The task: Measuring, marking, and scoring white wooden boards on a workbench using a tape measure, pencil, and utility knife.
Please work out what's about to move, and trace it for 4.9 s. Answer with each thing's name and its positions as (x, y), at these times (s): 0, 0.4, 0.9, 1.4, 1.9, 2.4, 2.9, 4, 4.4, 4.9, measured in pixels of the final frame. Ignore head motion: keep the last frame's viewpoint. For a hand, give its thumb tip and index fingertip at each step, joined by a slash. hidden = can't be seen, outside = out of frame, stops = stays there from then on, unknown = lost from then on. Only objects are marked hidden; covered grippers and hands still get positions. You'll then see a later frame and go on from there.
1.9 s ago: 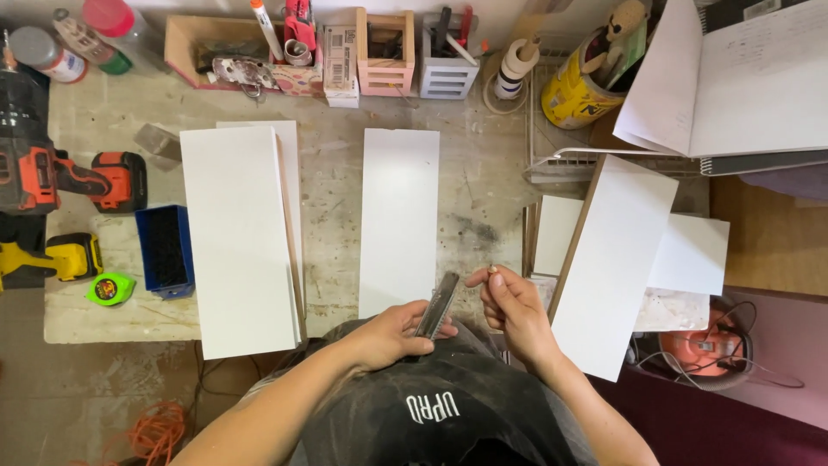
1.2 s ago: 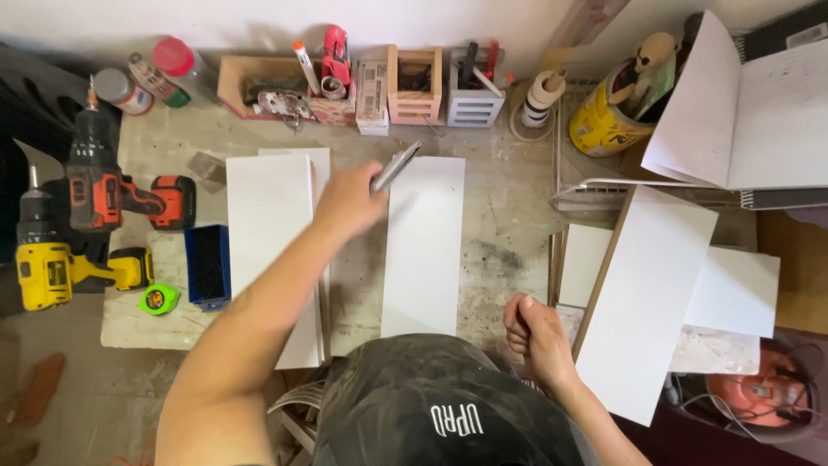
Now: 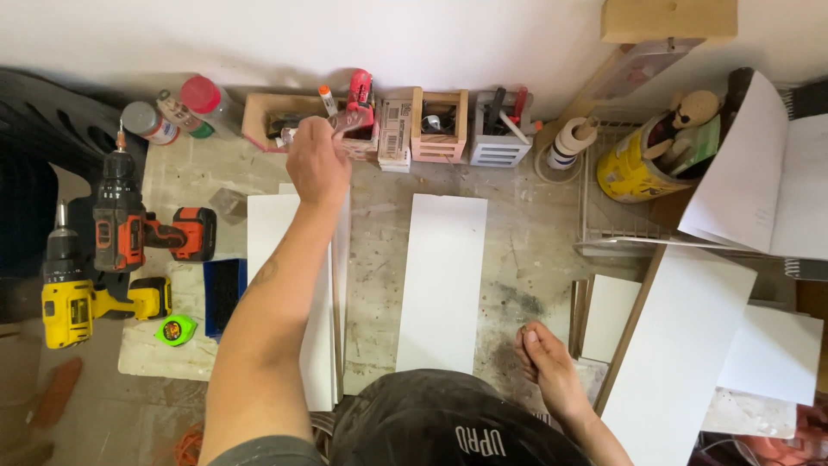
short red pencil: hidden hidden (535, 376) (515, 334) (524, 339) (522, 337) (523, 340) (514, 346) (541, 355) (545, 382)
dark red sandpaper piece: (347, 122) (526, 335) (548, 340) (539, 335) (539, 336) (539, 336) (538, 337) stops
left hand: (332, 136)/(327, 140) (519, 318)/(512, 312) (541, 381)/(538, 378) (508, 342)/(519, 329) (522, 346)/(524, 342) (512, 346)/(520, 339) (520, 340)/(523, 343) (520, 346)/(508, 346) (536, 359)/(541, 356) (557, 392)/(552, 375)
right hand: (529, 330)/(523, 356) (531, 376)/(527, 368) (536, 388)/(539, 381) (527, 363)/(534, 340) (512, 384)/(532, 349) stops

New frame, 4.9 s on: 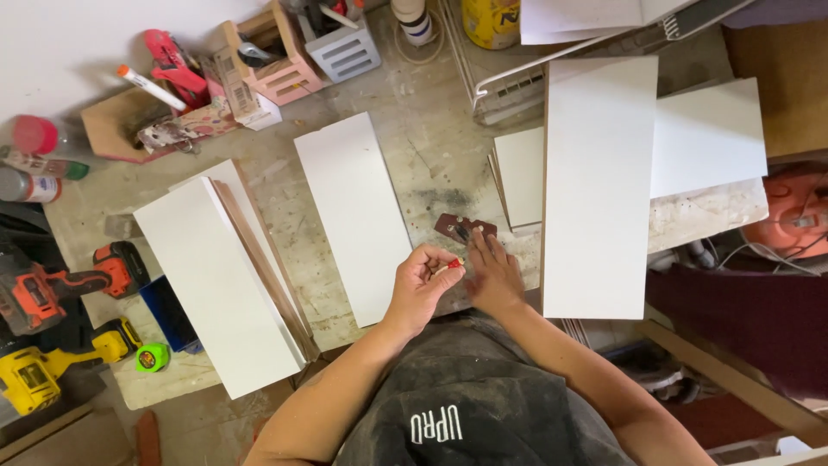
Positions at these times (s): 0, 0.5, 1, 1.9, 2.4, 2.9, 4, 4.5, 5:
short red pencil: (449, 265) (397, 297) hidden hidden (313, 346) (357, 291) (308, 376) (353, 389) (434, 361)
dark red sandpaper piece: (464, 230) (455, 233) (372, 153) (283, 78) (230, 32) (230, 32) hidden hidden hidden
green tape measure with yellow blade: (151, 357) (151, 357) (151, 357) (151, 357) (151, 357) (151, 357) (184, 383) (356, 372) (456, 354)
left hand: (462, 270)/(455, 256) (425, 293)/(422, 290) (339, 294)/(341, 303) (316, 313)/(331, 324) (319, 341)/(319, 337) (167, 370)/(152, 367) (183, 389)/(183, 362) (348, 344)/(376, 349) (442, 362)/(446, 356)
right hand: (467, 286)/(470, 244) (469, 254)/(475, 224) (392, 163)/(392, 138) (350, 262)/(324, 234) (364, 249)/(357, 241) (362, 292)/(359, 299) (311, 370)/(310, 369) (346, 419)/(349, 369) (444, 381)/(446, 342)

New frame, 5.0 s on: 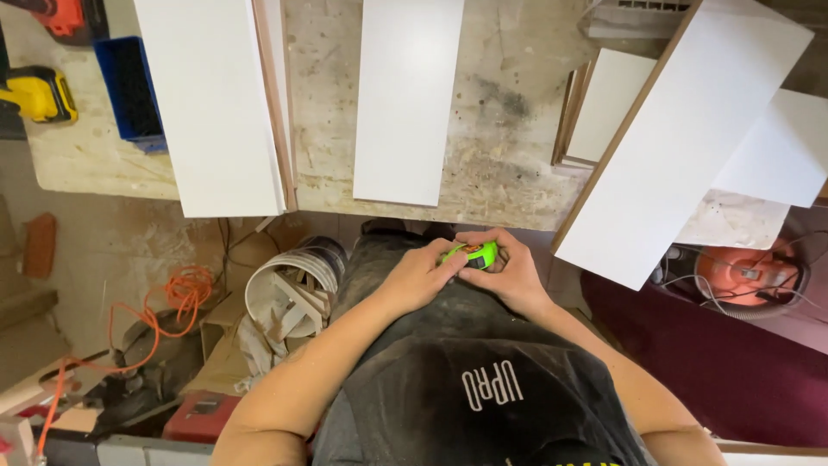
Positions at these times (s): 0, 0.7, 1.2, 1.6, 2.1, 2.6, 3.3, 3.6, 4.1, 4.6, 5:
short red pencil: (453, 252) (363, 234) (307, 223) (323, 217) (337, 205) (340, 196) (329, 198) (330, 197) (349, 199) (334, 187) (339, 193)
green tape measure with yellow blade: (476, 255) (415, 268) (400, 198) (401, 198) (400, 199) (399, 197) (405, 196) (398, 195) (404, 195) stops
left hand: (469, 254)/(460, 254) (383, 275)/(379, 273) (307, 230)/(316, 206) (344, 235)/(322, 207) (349, 198)/(340, 193) (352, 192)/(343, 189) (342, 185)/(339, 176) (346, 191)/(351, 187) (365, 200)/(364, 196) (348, 188)/(348, 185) (354, 215)/(345, 187)
right hand: (459, 274)/(471, 239) (404, 274)/(413, 259) (444, 206)/(448, 207) (444, 204)/(450, 207) (445, 200)/(445, 201) (439, 201)/(438, 206) (443, 199)/(447, 207) stops

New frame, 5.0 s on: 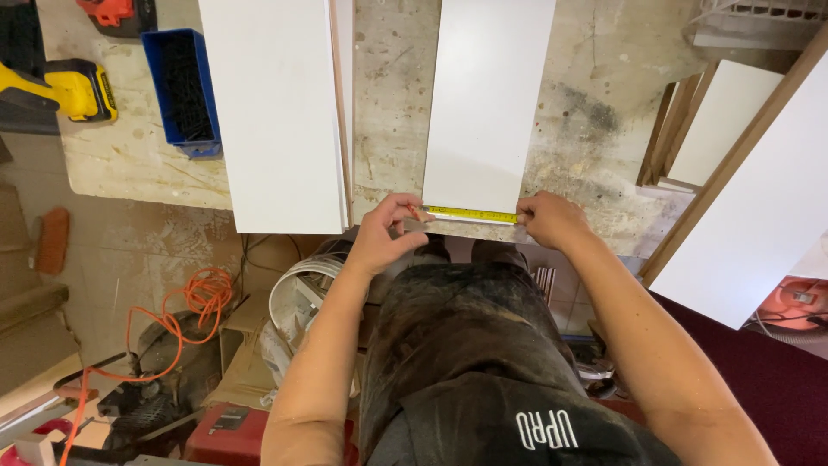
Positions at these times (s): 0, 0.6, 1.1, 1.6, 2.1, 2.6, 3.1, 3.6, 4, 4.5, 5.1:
short red pencil: (414, 212) (410, 219) (428, 220) (430, 219) (425, 221) (417, 220) (418, 218) (428, 219) stops
left hand: (432, 239)/(419, 206) (431, 217)/(428, 213) (438, 224)/(438, 220) (441, 221)/(441, 219) (437, 220)/(435, 222) (433, 221)/(429, 218) (432, 220)/(428, 217) (438, 221)/(436, 219) stops

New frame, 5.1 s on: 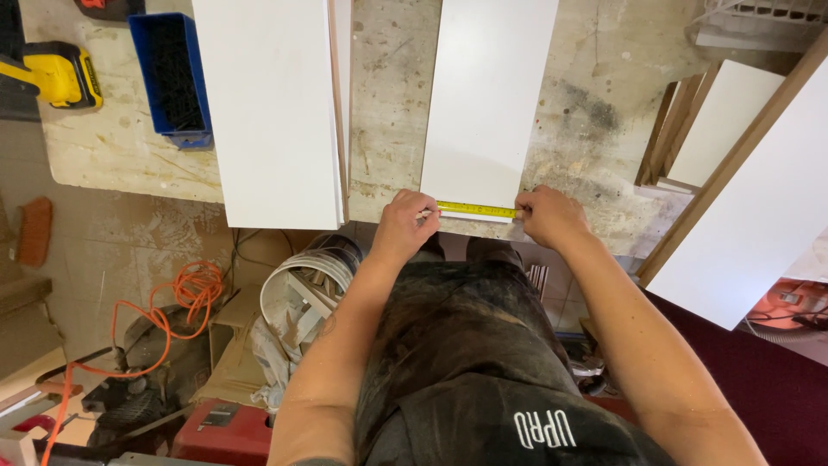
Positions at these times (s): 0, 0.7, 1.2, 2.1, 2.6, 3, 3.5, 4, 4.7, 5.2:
short red pencil: (426, 214) (468, 223) (475, 220) (489, 216) (484, 216) (477, 215) (474, 214) stops
green tape measure with yellow blade: (477, 210) (494, 211) (497, 213) (506, 214) (503, 215) stops
left hand: (438, 215)/(435, 215) (480, 227)/(477, 223) (485, 222)/(483, 219) (497, 220)/(500, 212) (493, 219)/(494, 211) (487, 218)/(485, 212) (480, 217)/(479, 213) (479, 225)/(475, 222) (482, 220)/(478, 218) (482, 219)/(478, 218)

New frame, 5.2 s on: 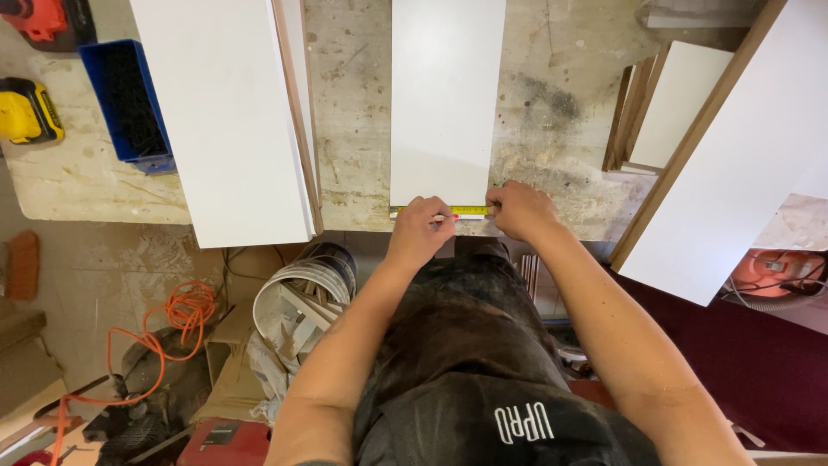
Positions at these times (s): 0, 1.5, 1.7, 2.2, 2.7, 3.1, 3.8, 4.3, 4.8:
short red pencil: (444, 219) (353, 8) outside outside outside outside outside outside outside
green tape measure with yellow blade: (471, 210) outside outside outside outside outside outside outside outside
left hand: (454, 218)/(449, 217) (368, 9)/(370, 4) outside outside outside outside outside outside outside
right hand: (490, 211)/(491, 217) outside outside outside outside outside outside outside outside

